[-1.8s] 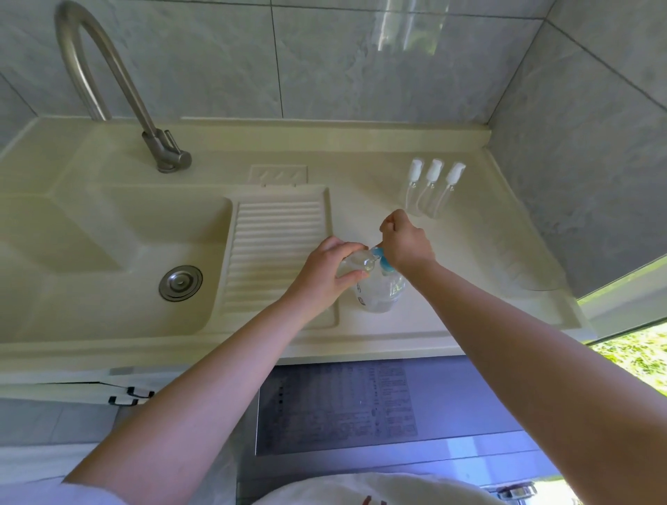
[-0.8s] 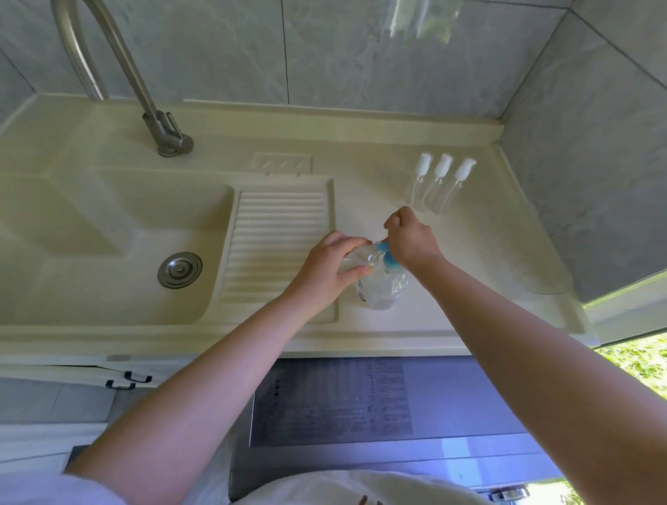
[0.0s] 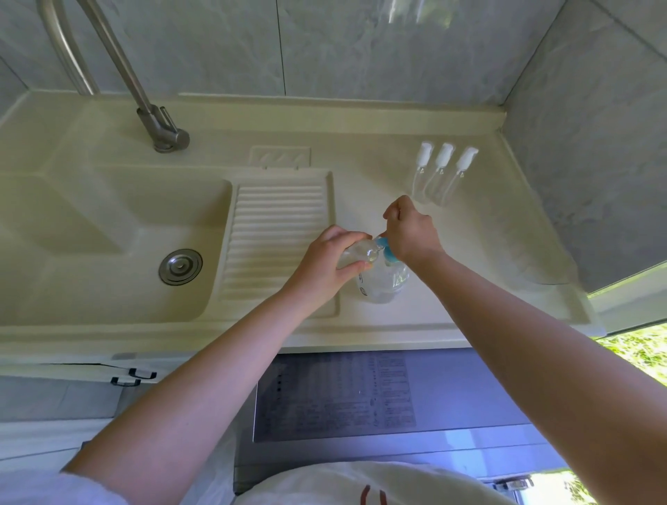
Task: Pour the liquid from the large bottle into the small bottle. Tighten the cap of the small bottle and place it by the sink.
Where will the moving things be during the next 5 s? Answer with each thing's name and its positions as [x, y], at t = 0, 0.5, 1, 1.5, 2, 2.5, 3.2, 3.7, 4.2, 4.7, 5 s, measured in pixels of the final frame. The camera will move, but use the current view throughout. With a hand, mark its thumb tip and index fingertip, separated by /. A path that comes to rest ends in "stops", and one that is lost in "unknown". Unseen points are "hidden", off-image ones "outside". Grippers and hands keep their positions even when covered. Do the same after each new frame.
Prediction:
small clear bottle: [355, 253] [356, 254] [355, 254] [357, 253] [357, 252] [356, 252] [357, 258] [350, 262] [358, 272] [357, 280] [373, 282]
left hand: [365, 262]/[366, 235] [366, 263]/[368, 237] [365, 262]/[367, 236] [365, 262]/[368, 235] [366, 261]/[367, 234] [366, 261]/[368, 234] [364, 268]/[365, 242] [364, 259]/[359, 238] [371, 269]/[361, 249] [367, 276]/[358, 253] [384, 280]/[374, 255]
right hand: [399, 207]/[388, 217] [399, 216]/[384, 219] [400, 214]/[386, 218] [405, 212]/[391, 219] [403, 211]/[390, 218] [397, 210]/[392, 217] [405, 216]/[389, 220] [413, 205]/[395, 219] [390, 287]/[400, 243] [382, 279]/[402, 233] [448, 268]/[450, 237]

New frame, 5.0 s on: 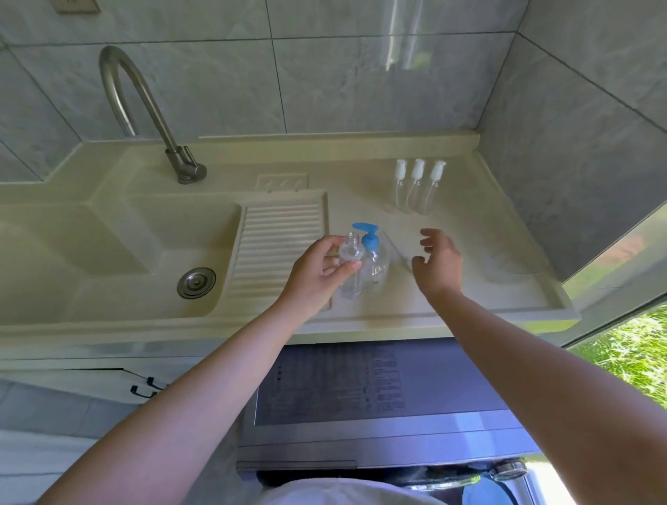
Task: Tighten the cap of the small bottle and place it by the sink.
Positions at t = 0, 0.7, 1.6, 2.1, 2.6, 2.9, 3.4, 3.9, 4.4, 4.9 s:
small clear bottle: [350, 266] [344, 272] [330, 248] [324, 247] [323, 244] [332, 242] [334, 239] [341, 241] [345, 238] [344, 235]
white pump cap with tube: [409, 264] [411, 262] [409, 172] [387, 152] [372, 163] [351, 192] [345, 204] [350, 212] [352, 203] [353, 193]
left hand: [358, 262]/[351, 245] [354, 267]/[344, 249] [346, 247]/[331, 231] [342, 247]/[324, 229] [341, 243]/[325, 227] [349, 240]/[334, 222] [350, 239]/[339, 217] [361, 238]/[348, 214] [363, 230]/[348, 214] [361, 226]/[346, 209]
right hand: [423, 260]/[424, 234] [414, 267]/[420, 256] [398, 182]/[398, 175] [376, 160]/[376, 159] [361, 172]/[360, 169] [345, 205]/[345, 181] [348, 218]/[332, 196] [325, 180]/[343, 193] [342, 189]/[349, 160] [351, 208]/[351, 149]

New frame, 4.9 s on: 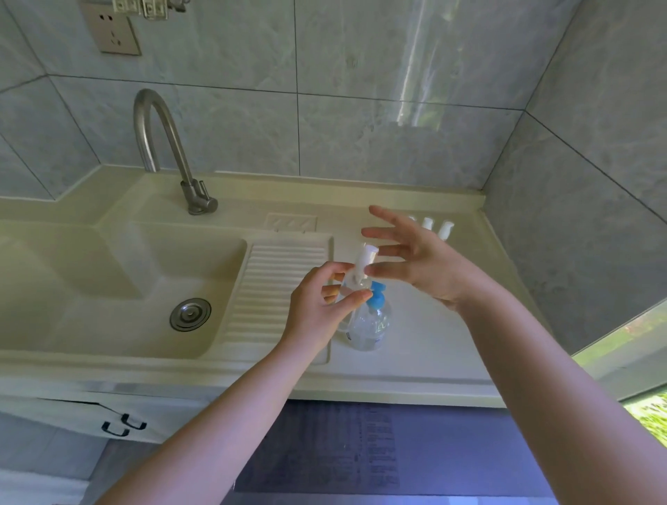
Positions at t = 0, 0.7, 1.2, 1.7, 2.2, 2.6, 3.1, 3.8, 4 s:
small clear bottle: [352, 296] [353, 306] [355, 309] [356, 296] [354, 291] [383, 300] [396, 312] [425, 323] [452, 316]
white pump cap with tube: [366, 258] [366, 263] [364, 264] [374, 256] [374, 252] [394, 251] [409, 267] [446, 275] [474, 270]
left hand: [370, 289]/[357, 269] [373, 297]/[359, 278] [372, 300]/[357, 284] [377, 302]/[364, 292] [380, 296]/[369, 286] [405, 299]/[389, 292] [423, 315]/[404, 304] [440, 325]/[427, 310] [465, 319]/[455, 303]
right hand: [363, 272]/[368, 213] [357, 281]/[361, 223] [355, 282]/[361, 262] [367, 272]/[371, 258] [364, 266]/[366, 255] [386, 268]/[390, 250] [397, 287]/[404, 264] [429, 294]/[439, 275] [443, 306]/[455, 296]

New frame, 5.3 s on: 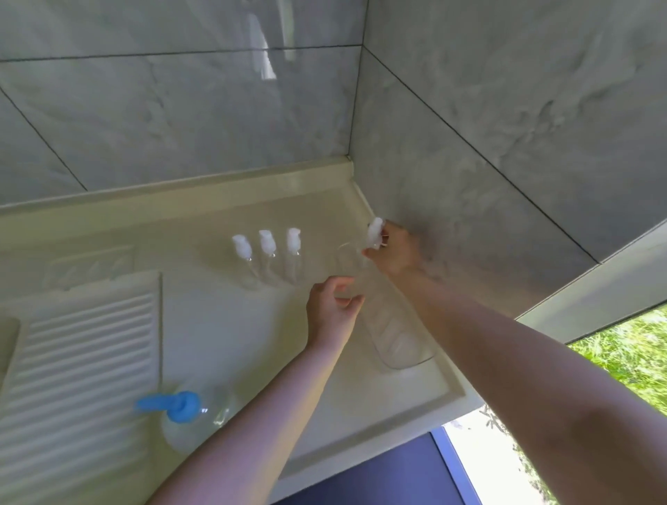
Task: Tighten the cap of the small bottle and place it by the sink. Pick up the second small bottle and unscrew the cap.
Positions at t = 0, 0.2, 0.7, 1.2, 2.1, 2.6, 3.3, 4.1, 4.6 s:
small clear bottle: [250, 272] [250, 272] [250, 272] [250, 272] [250, 272] [250, 272] [249, 271] [110, 329] [135, 453]
white pump cap with tube: [242, 247] [242, 247] [242, 247] [242, 247] [242, 247] [242, 247] [240, 237] [137, 280] [141, 404]
left hand: [360, 297]/[353, 283] [359, 298]/[353, 284] [357, 300]/[355, 285] [355, 301]/[355, 286] [217, 338]/[221, 308] [106, 394]/[129, 359] [141, 329]/[159, 306] [133, 324]/[91, 270] [150, 463]/[143, 439]
right hand: [361, 253]/[372, 244] [360, 248]/[372, 237] [363, 249]/[376, 237] [364, 250]/[376, 230] [275, 329]/[260, 288] [219, 367]/[198, 325] [237, 253]/[230, 231] [112, 296]/[126, 275] [134, 419]/[138, 399]

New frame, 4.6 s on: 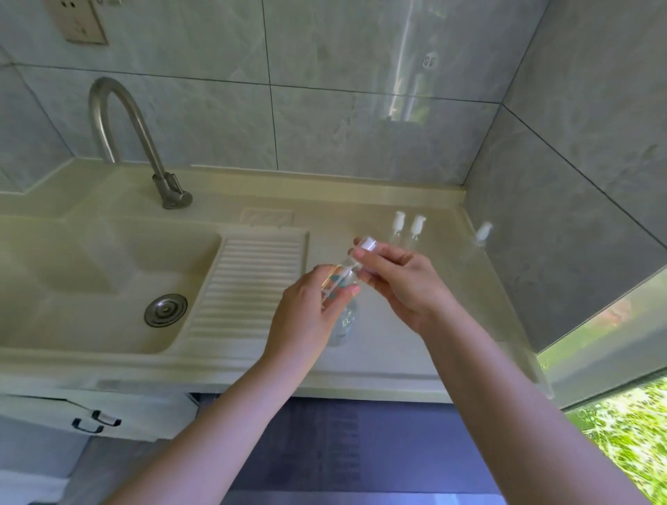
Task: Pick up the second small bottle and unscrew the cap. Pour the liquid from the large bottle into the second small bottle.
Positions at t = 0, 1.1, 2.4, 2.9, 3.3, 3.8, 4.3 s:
small clear bottle: [339, 283] [346, 322] [346, 331] [344, 336] [333, 354] [320, 351] [307, 335]
white pump cap with tube: [365, 247] [373, 285] [371, 287] [394, 264] [468, 228] [410, 318] [405, 324]
left hand: [355, 282]/[343, 278] [368, 328]/[356, 312] [363, 337]/[342, 324] [356, 336]/[349, 330] [345, 335]/[342, 330] [331, 335]/[328, 328] [317, 329]/[310, 320]
right hand: [355, 257]/[354, 251] [363, 299]/[376, 262] [346, 296]/[362, 274] [384, 281]/[384, 263] [447, 236]/[460, 235] [406, 315]/[414, 320] [399, 323]/[409, 322]

